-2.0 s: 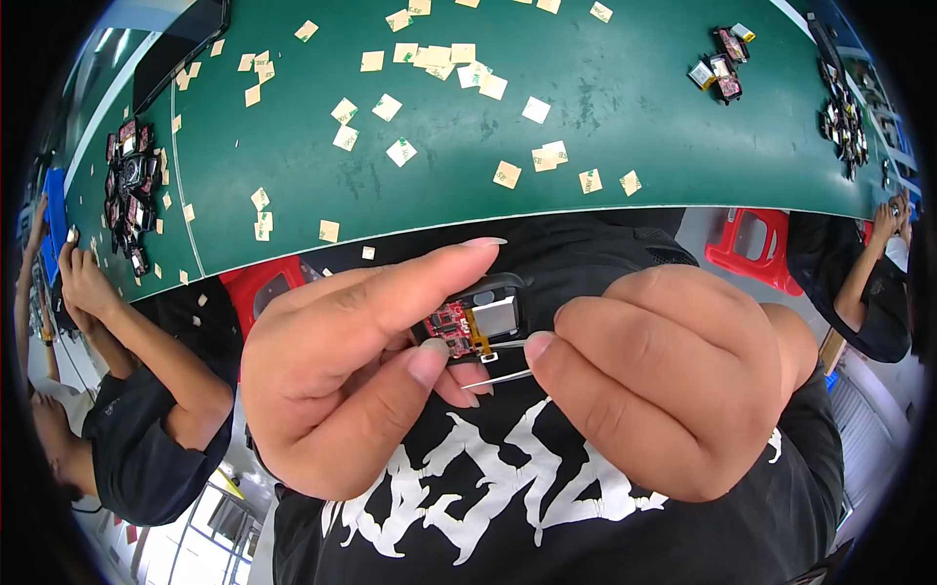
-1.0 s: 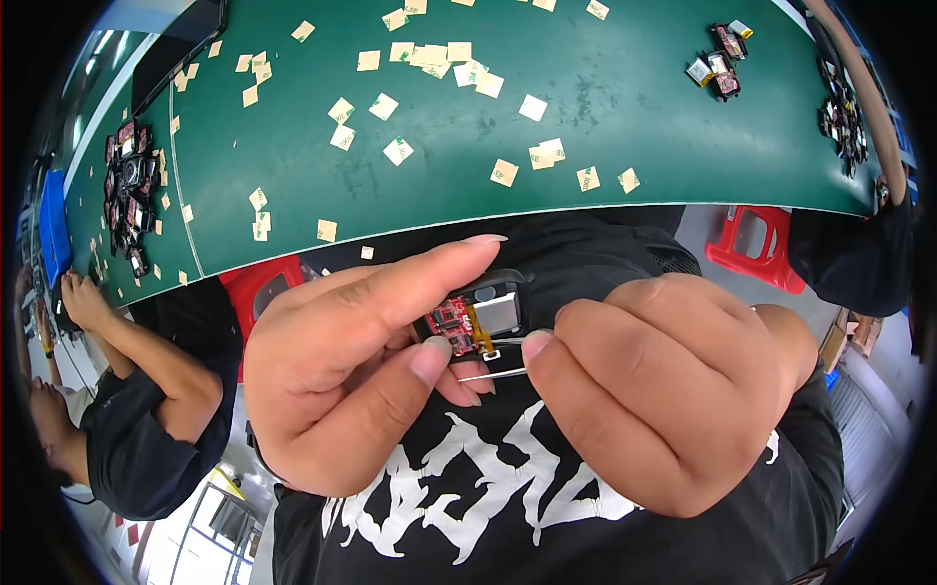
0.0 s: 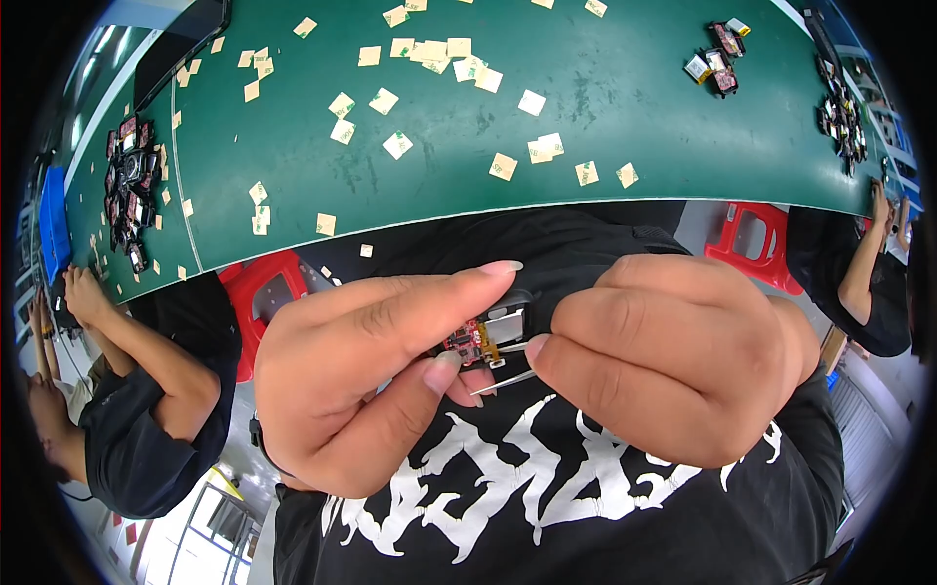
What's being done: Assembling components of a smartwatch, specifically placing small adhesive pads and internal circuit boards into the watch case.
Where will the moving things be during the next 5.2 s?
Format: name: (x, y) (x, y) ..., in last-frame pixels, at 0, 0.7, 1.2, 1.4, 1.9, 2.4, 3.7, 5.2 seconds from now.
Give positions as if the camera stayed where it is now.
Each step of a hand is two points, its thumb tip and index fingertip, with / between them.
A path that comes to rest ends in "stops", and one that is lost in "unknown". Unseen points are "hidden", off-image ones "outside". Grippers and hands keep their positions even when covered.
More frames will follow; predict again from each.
black smartwatch case with red circuit board: (483, 333) (478, 316) (478, 322) (483, 327) (481, 320) (476, 323) (481, 319) (647, 149)
metal tweezers: (523, 361) (513, 350) (513, 355) (515, 358) (512, 352) (522, 367) (562, 365) (734, 226)
left hand: (426, 359)/(486, 270) (423, 345)/(472, 248) (425, 348)/(479, 256) (424, 349)/(485, 264) (418, 339)/(484, 257) (404, 344)/(464, 239) (406, 339)/(483, 222) (555, 177)/(642, 55)
right hand: (583, 364)/(561, 334) (566, 372)/(558, 335) (564, 381)/(556, 339) (575, 376)/(564, 339) (575, 379)/(562, 352) (570, 378)/(562, 342) (599, 361)/(592, 328) (754, 259)/(776, 203)

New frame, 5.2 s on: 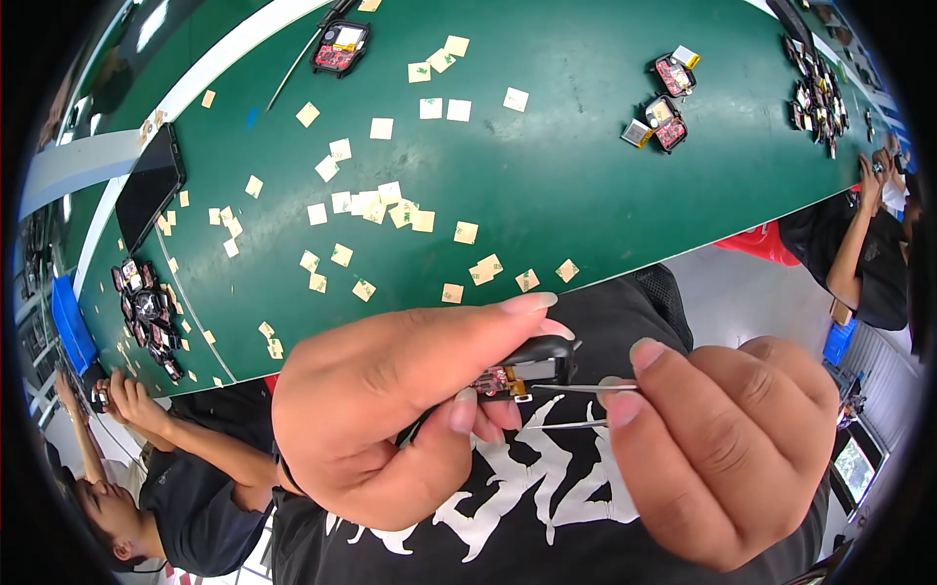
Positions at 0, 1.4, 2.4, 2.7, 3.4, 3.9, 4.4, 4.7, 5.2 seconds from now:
black smartwatch case with red circuit board: (515, 370) (538, 400) (548, 408) (520, 414) (504, 423) (495, 419) (507, 438) (512, 440) (514, 446)
metal tweezers: (597, 405) (577, 429) (552, 431) (571, 440) (556, 461) (564, 448) (544, 456) stops
left hand: (456, 388)/(512, 281) (447, 412)/(544, 352) (444, 414)/(547, 380) (461, 427)/(526, 365) (455, 439)/(503, 354) (448, 434)/(491, 355) (457, 442)/(510, 373) (459, 449)/(509, 376) (458, 450)/(521, 397)
right hand: (628, 413)/(633, 396) (602, 434)/(607, 430) (588, 428)/(588, 426) (600, 432)/(601, 438) (585, 458)/(581, 462) (592, 446)/(592, 450) (575, 451)/(575, 453) (579, 454)/(580, 457) (583, 454)/(584, 458)

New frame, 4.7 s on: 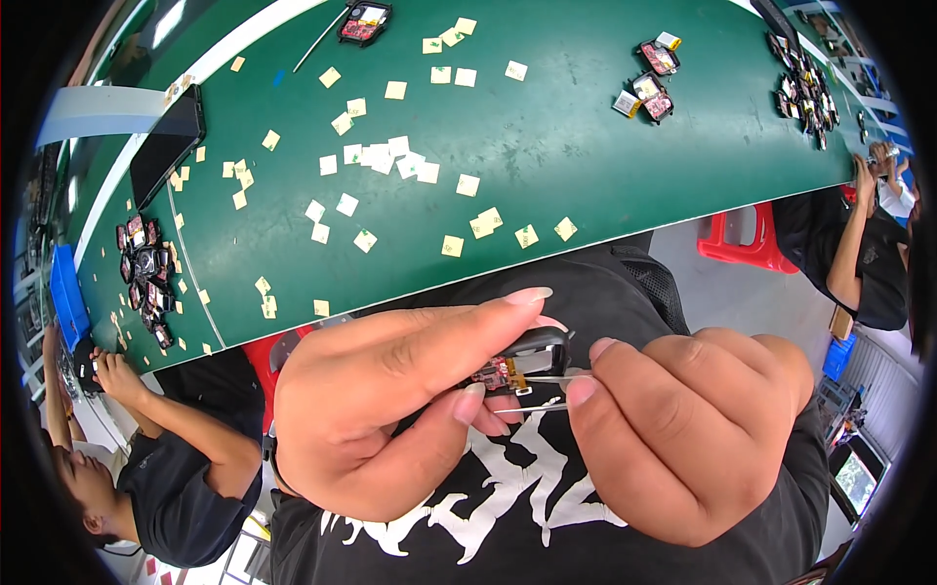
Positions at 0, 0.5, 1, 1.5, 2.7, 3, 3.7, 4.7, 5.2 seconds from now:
black smartwatch case with red circuit board: (517, 364) (518, 372) (509, 373) (487, 358) (470, 384) (465, 383) (261, 314) (179, 307) (179, 307)
metal tweezers: (562, 393) (554, 400) (541, 399) (548, 402) (528, 414) (499, 416) (693, 142) (615, 116) (574, 106)
black smartwatch case with red circuit board: (651, 98) (651, 98) (651, 98) (651, 98) (651, 98) (651, 98) (651, 98) (630, 124) (386, 206)
left hand: (456, 382)/(514, 281) (455, 388)/(527, 302) (440, 382)/(523, 319) (430, 372)/(496, 285) (401, 408)/(436, 304) (385, 410)/(418, 343) (264, 330)/(246, 295) (271, 261)/(258, 238) (398, 205)/(396, 162)
right hand: (591, 391)/(594, 377) (593, 397)/(597, 390) (584, 396)/(586, 392) (579, 398)/(572, 393) (550, 413)/(542, 409) (518, 416)/(506, 413) (668, 144)/(682, 129) (611, 146)/(627, 104) (550, 122)/(536, 80)

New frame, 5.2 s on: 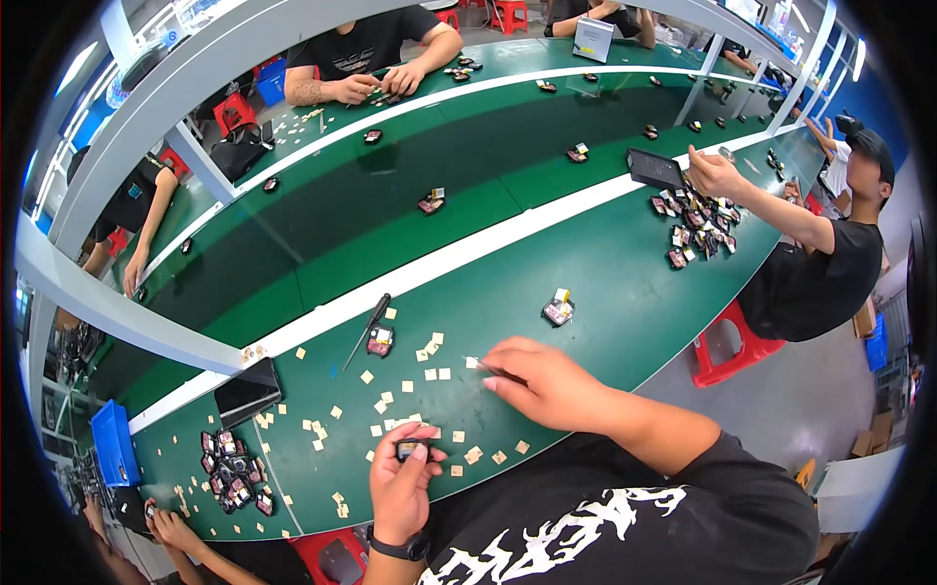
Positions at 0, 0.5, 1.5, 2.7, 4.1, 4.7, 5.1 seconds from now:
metal tweezers: (505, 374) (499, 386) (499, 386) (470, 389) (482, 461) (470, 461) (461, 461)
black smartwatch case with red circuit board: (413, 450) (421, 469) hidden (432, 437) (437, 452) (448, 455) (438, 474)
black smartwatch case with red circuit board: (432, 202) (432, 202) (578, 150) hidden hidden hidden hidden
square beige adhesive backing paper: hidden hidden hidden (424, 434) (440, 448) (444, 426) (446, 411)
left hand: (419, 448)/(414, 423) (432, 464)/(421, 443) (403, 463)/(394, 446) (439, 472)/(410, 411) (447, 458)/(434, 438) (457, 462)/(432, 430) (457, 475)/(409, 418)
right hand: (491, 392)/(479, 368) (436, 222)/(420, 191) (583, 167)/(576, 157) (493, 405)/(490, 393) (472, 466)/(489, 449) (479, 451)/(474, 422) (455, 480)/(441, 464)

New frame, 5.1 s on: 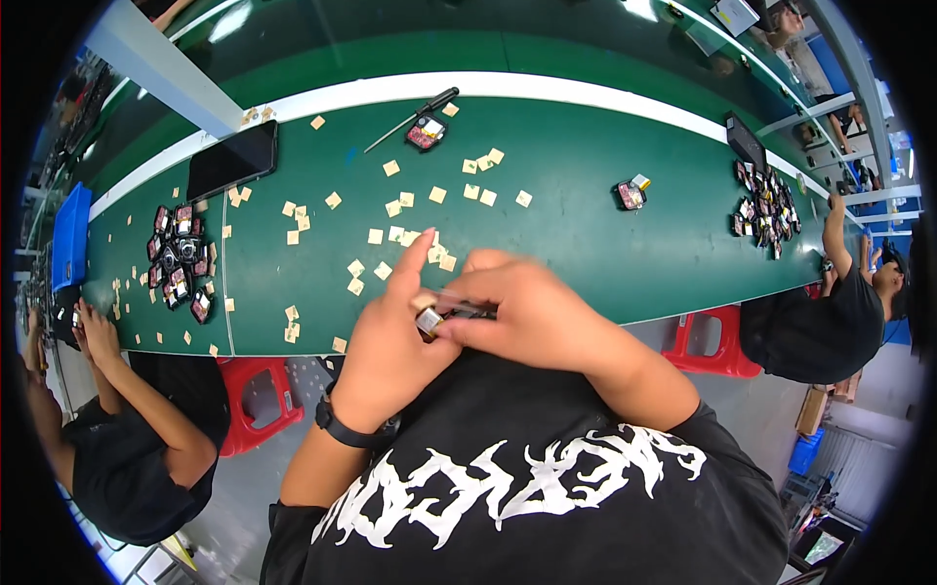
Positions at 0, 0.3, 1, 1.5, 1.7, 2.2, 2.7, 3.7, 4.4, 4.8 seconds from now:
metal tweezers: (476, 310) (517, 245) (527, 319) (537, 313) (552, 292) (534, 312) (526, 320) (515, 306) (515, 321) hidden
black smartwatch case with red circuit board: (435, 319) (451, 327) (462, 342) (463, 316) (465, 313) (459, 304) (469, 305) (468, 322) (464, 333) (456, 344)
square beige adhesive backing paper: (482, 239) (492, 225) (508, 300) (527, 289) (545, 265) (508, 288) (497, 303) (499, 278) (499, 289) (530, 313)
left hand: (454, 329)/(427, 234) (456, 345)/(426, 258) (458, 348)/(460, 301) (463, 326)/(460, 308) (461, 324)/(458, 307) (457, 313)/(453, 296) (468, 317)/(469, 296) (471, 339)/(470, 311) (456, 348)/(472, 309) (436, 362)/(455, 317)
right hand: (454, 333)/(444, 307) (503, 257)/(484, 270) (497, 352)/(490, 325) (501, 324)/(497, 304) (506, 312)/(504, 303) (499, 315)/(505, 302) (492, 316)/(496, 308) (481, 318)/(485, 323) (479, 334)/(479, 334) (516, 318)/(518, 330)

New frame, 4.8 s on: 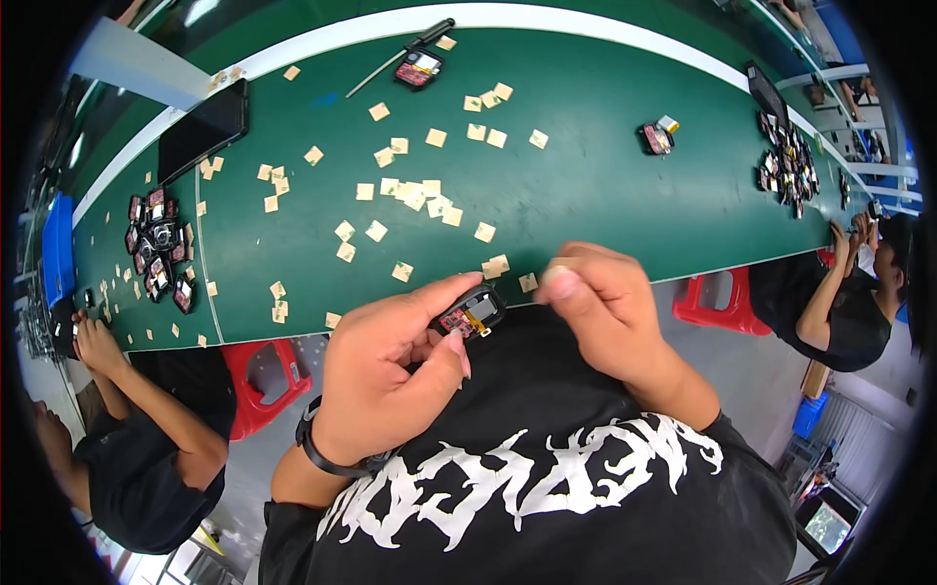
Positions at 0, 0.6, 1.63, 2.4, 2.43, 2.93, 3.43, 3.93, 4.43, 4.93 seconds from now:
metal tweezers: hidden hidden (537, 292) (506, 274) (507, 273) (531, 240) (545, 272) (552, 263) (533, 243) (508, 263)
black smartwatch case with red circuit board: (471, 313) (192, 253) hidden hidden hidden hidden hidden hidden hidden hidden
black smartwatch case with red circuit board: (656, 137) (671, 151) (454, 238) (464, 254) (463, 254) (469, 266) (475, 266) (483, 261) (470, 266) (435, 286)
square beige adhesive backing paper: hidden hidden (461, 232) (498, 271) (497, 269) (526, 244) (555, 218) (550, 215) hidden hidden
left hand: (449, 336)/(470, 280) (192, 267)/(180, 256) (454, 258)/(447, 200) (453, 263)/(459, 218) (452, 261)/(460, 217) (468, 281)/(471, 240) (478, 273)/(485, 248) (484, 281)/(492, 244) (478, 288)/(490, 246) (439, 307)/(455, 264)
right hand: (542, 281)/(543, 294) (650, 158)/(684, 138) (515, 270)/(500, 276) (489, 286)/(503, 283) (489, 287)/(503, 282) (503, 263)/(507, 252) (506, 282)/(514, 274) (504, 275)/(513, 267) (482, 270)/(494, 265) (460, 293)/(476, 293)

